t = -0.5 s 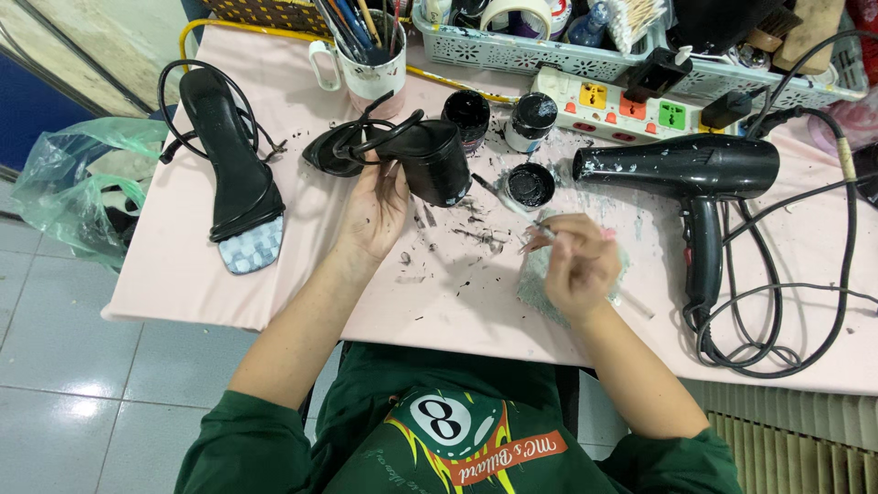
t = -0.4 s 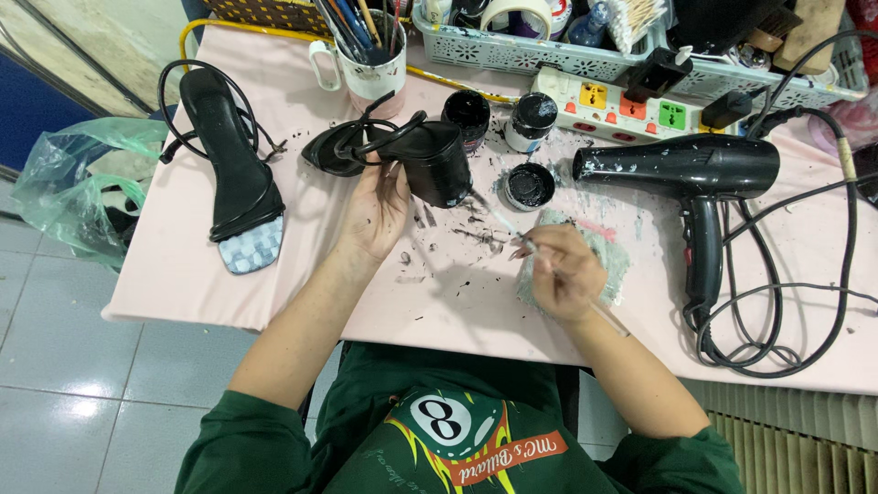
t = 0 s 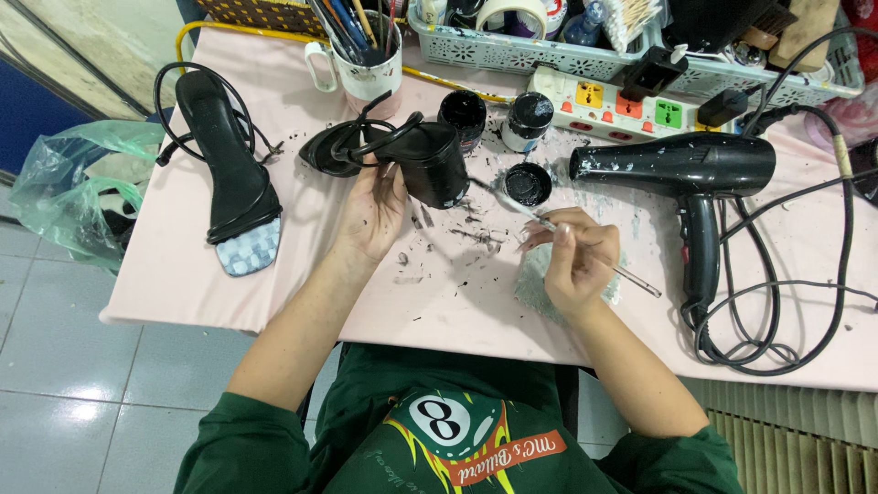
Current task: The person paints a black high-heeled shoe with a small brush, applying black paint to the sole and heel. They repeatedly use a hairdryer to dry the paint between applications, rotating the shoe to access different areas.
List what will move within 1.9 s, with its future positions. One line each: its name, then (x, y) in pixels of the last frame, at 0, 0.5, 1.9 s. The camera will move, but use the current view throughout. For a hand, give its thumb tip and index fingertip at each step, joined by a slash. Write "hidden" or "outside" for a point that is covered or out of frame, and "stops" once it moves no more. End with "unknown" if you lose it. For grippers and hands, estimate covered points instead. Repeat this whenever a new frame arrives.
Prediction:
small thin paintbrush: (564, 236) (549, 272) (550, 273)
right hand: (565, 233)/(574, 235) (544, 264)/(553, 267) (545, 259)/(550, 266)

